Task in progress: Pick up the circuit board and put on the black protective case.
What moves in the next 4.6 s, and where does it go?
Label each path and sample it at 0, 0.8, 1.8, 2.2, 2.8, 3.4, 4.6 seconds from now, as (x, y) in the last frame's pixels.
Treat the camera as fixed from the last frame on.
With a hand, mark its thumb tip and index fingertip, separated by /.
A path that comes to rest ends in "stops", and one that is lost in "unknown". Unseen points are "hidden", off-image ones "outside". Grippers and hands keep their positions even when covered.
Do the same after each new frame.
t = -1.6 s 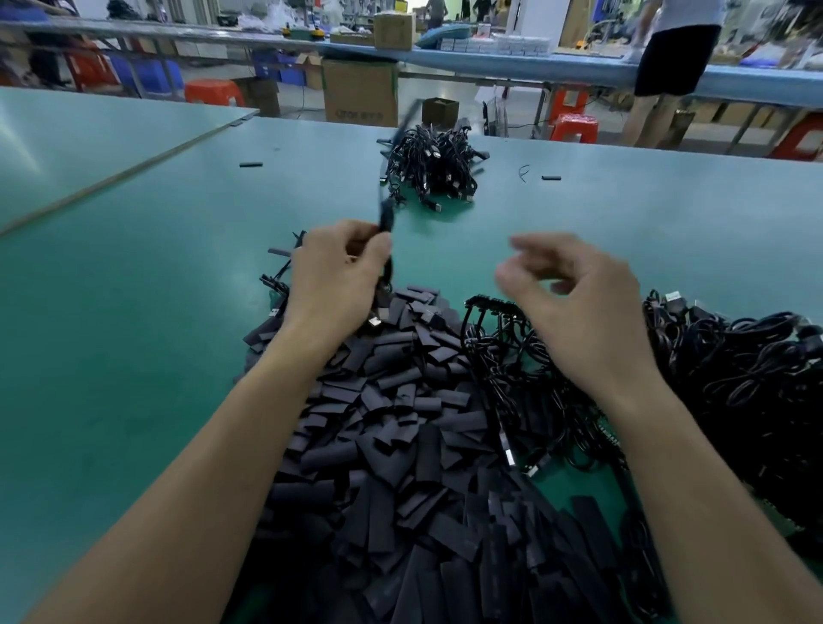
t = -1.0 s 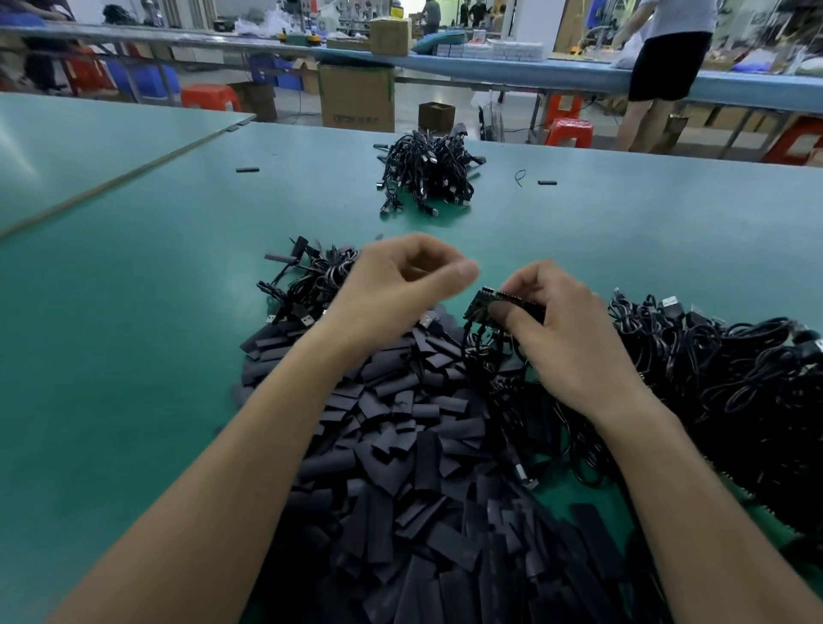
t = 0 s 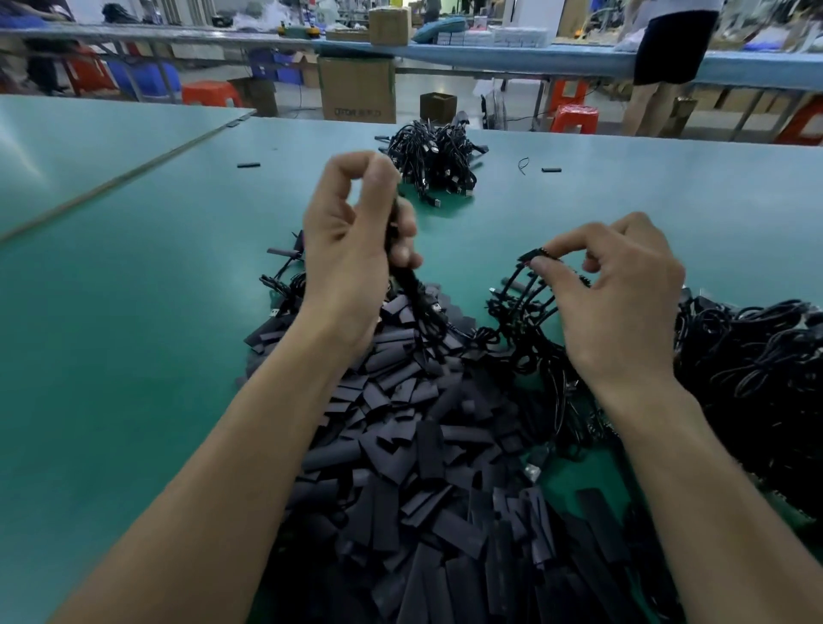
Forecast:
circuit board strip with cables: (538, 256) (508, 313) stops
small circuit board with black cable: (392, 232) (420, 209) (477, 250) (482, 235) (491, 239) (492, 271) (501, 240)
black protective sleeve: hidden hidden (530, 242) (540, 240) (536, 239) (517, 272) (511, 230)
left hand: (383, 163)/(395, 184) (412, 218)/(418, 185) (453, 249)/(468, 229) (460, 247)/(468, 235) (468, 251)/(480, 242) (479, 279)/(462, 267) (478, 258)/(490, 276)
right hand: (532, 256)/(540, 251) (456, 453)/(457, 419) (502, 249)/(514, 213) (520, 238)/(524, 219) (510, 241)/(527, 208) (489, 277)/(487, 254) (516, 232)/(534, 197)

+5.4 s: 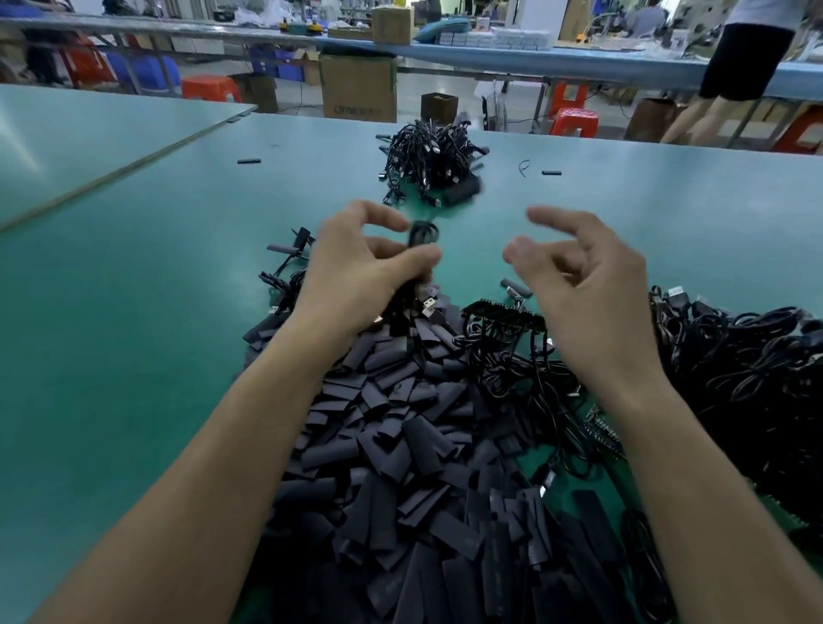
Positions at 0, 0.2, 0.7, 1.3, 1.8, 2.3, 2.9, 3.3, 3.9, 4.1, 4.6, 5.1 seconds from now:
circuit board strip with cables: (504, 314) (503, 312) (504, 290) (504, 292) (510, 292) (508, 294) (509, 310) stops
small circuit board with black cable: (454, 194) (365, 200) (372, 242) (370, 243) (370, 243) hidden hidden hidden hidden hidden hidden hidden
black protective sleeve: (460, 190) (367, 198) (376, 239) (374, 242) (374, 242) hidden hidden hidden hidden hidden hidden hidden
small circuit board with black cable: hidden hidden hidden hidden (473, 294) (441, 248) (409, 203) (448, 226) (481, 245) (484, 245) (487, 252) (494, 273)
black protective sleeve: hidden hidden hidden hidden hidden hidden hidden hidden (532, 247) (534, 248) (535, 251) (529, 273)
left hand: (437, 254)/(409, 227) (359, 228)/(336, 227) (377, 237)/(374, 221) (476, 280)/(469, 292) (475, 271)/(484, 290) (384, 159)/(392, 182) (394, 217)/(394, 176) (433, 232)/(441, 222) (467, 248)/(467, 247) (469, 249)/(468, 248) (470, 258)/(472, 262) (479, 274)/(471, 258)
right hand: (512, 237)/(524, 206) (488, 318)/(473, 294) (496, 293)/(491, 291) (474, 295)/(480, 300) (480, 287)/(478, 292) (488, 293)/(491, 284) (474, 480)/(479, 438) (468, 387)/(486, 373) (508, 249)/(511, 224) (510, 245)/(511, 225) (503, 249)/(514, 214) (495, 272)/(494, 253)

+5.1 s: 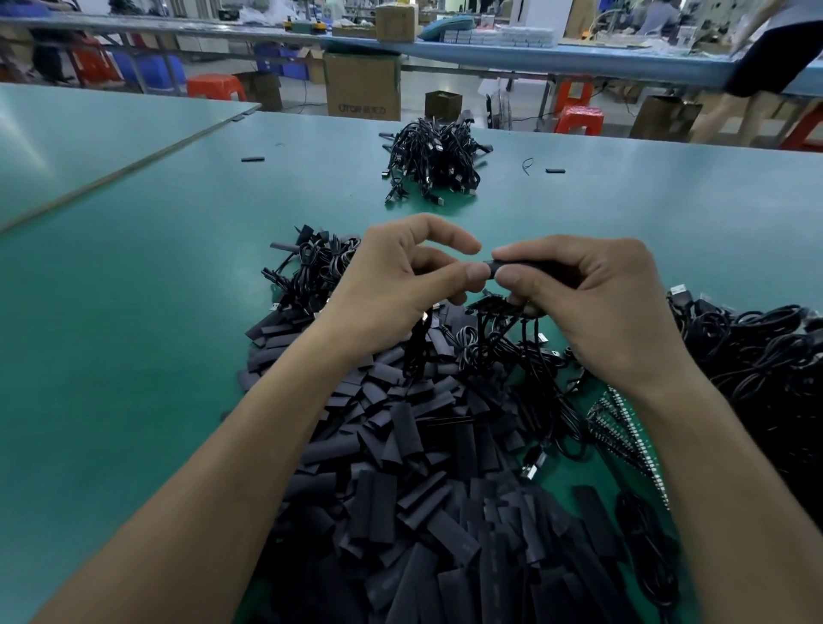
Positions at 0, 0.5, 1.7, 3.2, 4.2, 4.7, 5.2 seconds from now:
circuit board strip with cables: (504, 306) (504, 306) (504, 306) (521, 290) (522, 298) (489, 314) (489, 314)
small circuit board with black cable: (495, 270) (493, 264) (498, 246) (343, 226) (343, 226) hidden hidden
black protective sleeve: (530, 270) (518, 264) (505, 237) (342, 223) stops
small circuit board with black cable: hidden hidden hidden hidden (479, 295) (430, 225) (378, 151)
left hand: (480, 272)/(473, 255) (473, 266)/(467, 281) (487, 274)/(490, 285) (485, 272)/(475, 270) (487, 276)/(491, 295) (402, 165)/(408, 177) (363, 169)/(367, 112)
right hand: (496, 269)/(495, 250) (502, 268)/(501, 241) (507, 241)/(524, 198) (493, 294)/(504, 289) (482, 309)/(489, 306) (491, 309)/(508, 276) (430, 437)/(415, 388)

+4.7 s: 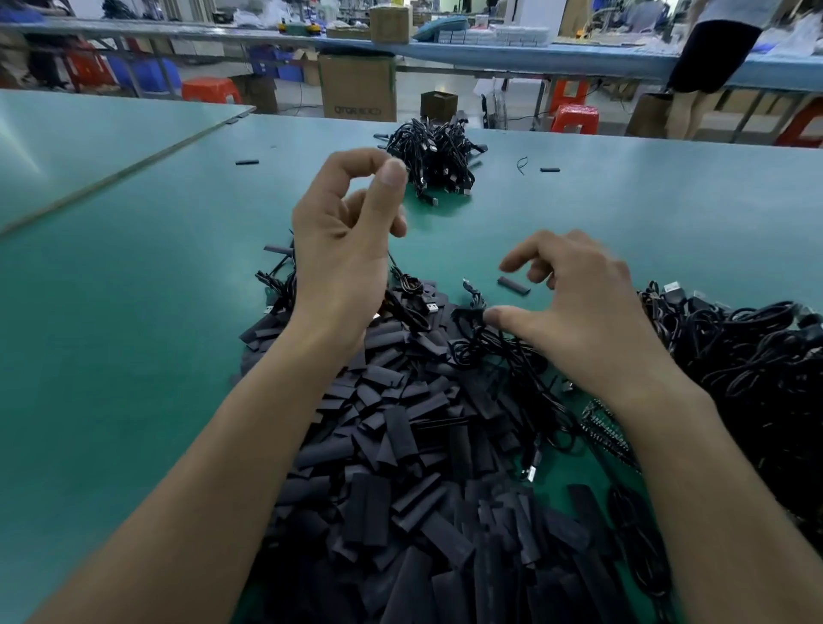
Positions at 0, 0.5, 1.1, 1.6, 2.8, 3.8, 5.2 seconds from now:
small circuit board with black cable: (420, 226) (367, 152) (435, 214) (452, 233) (472, 247) (474, 267) (493, 266)
black protective sleeve: hidden hidden hidden (457, 350) (517, 256) (513, 272) (513, 265)
left hand: (390, 167)/(396, 179) (351, 171)/(355, 114) (416, 218)/(435, 205) (439, 235)/(455, 223) (453, 254)/(464, 244) (471, 275)/(480, 257) (465, 276)/(470, 289)
right hand: (484, 309)/(500, 276) (424, 439)/(409, 389) (451, 378)/(437, 344) (468, 357)/(447, 362) (484, 259)/(498, 224) (483, 279)/(486, 241) (488, 270)/(497, 222)

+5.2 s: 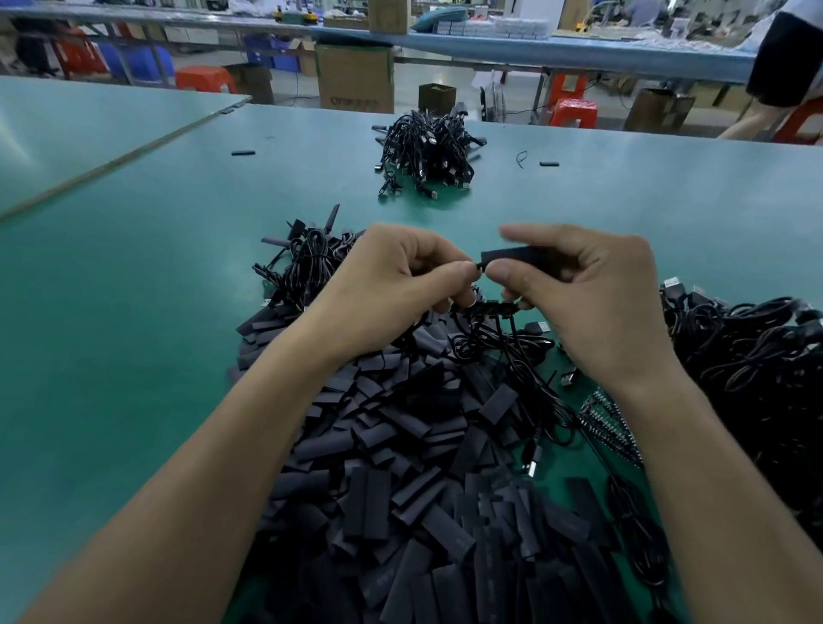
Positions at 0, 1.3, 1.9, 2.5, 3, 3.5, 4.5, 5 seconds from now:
circuit board strip with cables: (489, 309) (489, 309) (491, 285) (503, 286) (508, 291) (599, 235) (480, 311) (480, 311)
small circuit board with black cable: (495, 260) (360, 132) hidden hidden hidden hidden hidden hidden
black protective sleeve: (516, 259) (365, 127) hidden hidden hidden hidden hidden hidden
small circuit board with black cable: hidden hidden hidden hidden (472, 306) (447, 263) (401, 183) (456, 236)
left hand: (467, 270)/(472, 283) (353, 214)/(338, 198) (429, 250)/(428, 252) (473, 291)/(468, 296) (478, 285)/(474, 295) (315, 136)/(321, 154) (397, 200)/(405, 180) (447, 249)/(445, 237)
right hand: (490, 264)/(500, 215) (465, 305)/(465, 261) (474, 291)/(478, 297) (473, 300)/(466, 303) (477, 301)/(470, 301) (575, 223)/(589, 221) (385, 415)/(410, 393) (513, 241)/(495, 214)

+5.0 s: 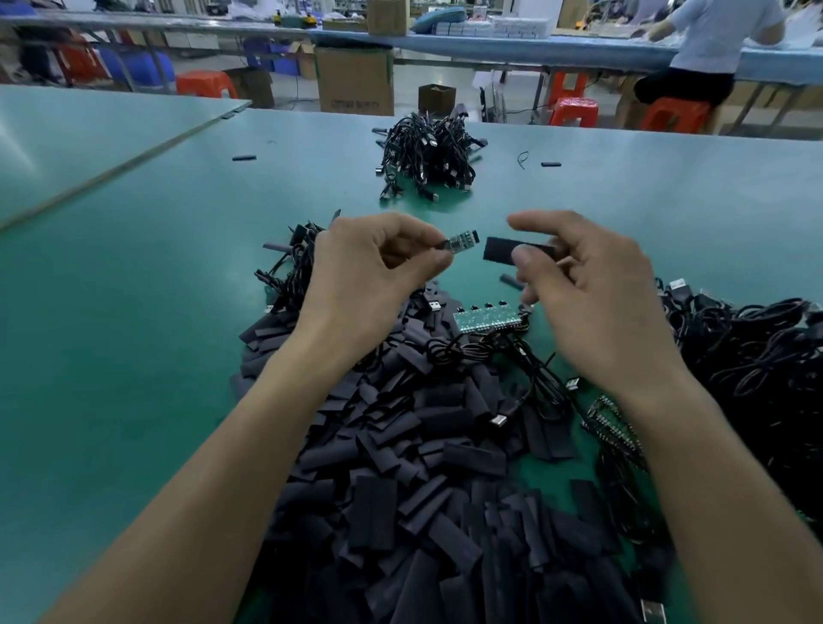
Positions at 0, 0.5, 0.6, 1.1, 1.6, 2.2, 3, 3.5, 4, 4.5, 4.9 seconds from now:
small circuit board with black cable: (459, 242) (468, 250) (470, 250) (473, 273) (488, 274) (488, 275) (422, 198) (425, 199) (436, 214) (479, 256) (478, 250)
black protective sleeve: (517, 252) (521, 253) (522, 254) (511, 274) (513, 274) (511, 272) hidden hidden hidden hidden hidden
black protective sleeve: hidden hidden hidden hidden hidden hidden hidden hidden (463, 307) (522, 255) (541, 251)
left hand: (450, 255)/(449, 243) (457, 263)/(454, 250) (460, 264)/(456, 250) (470, 285)/(471, 271) (468, 280)/(463, 271) (471, 282)/(475, 297) (403, 216)/(411, 234) (404, 215)/(412, 235) (412, 229)/(418, 250) (454, 267)/(457, 285) (445, 263)/(447, 286)
right hand: (517, 246)/(498, 219) (501, 257)/(510, 227) (502, 257)/(511, 229) (491, 283)/(490, 242) (500, 278)/(501, 256) (493, 286)/(496, 243) (434, 391)/(425, 352) (407, 371)/(366, 358) (452, 311)/(444, 303) (541, 237)/(518, 246) (527, 251)/(521, 223)

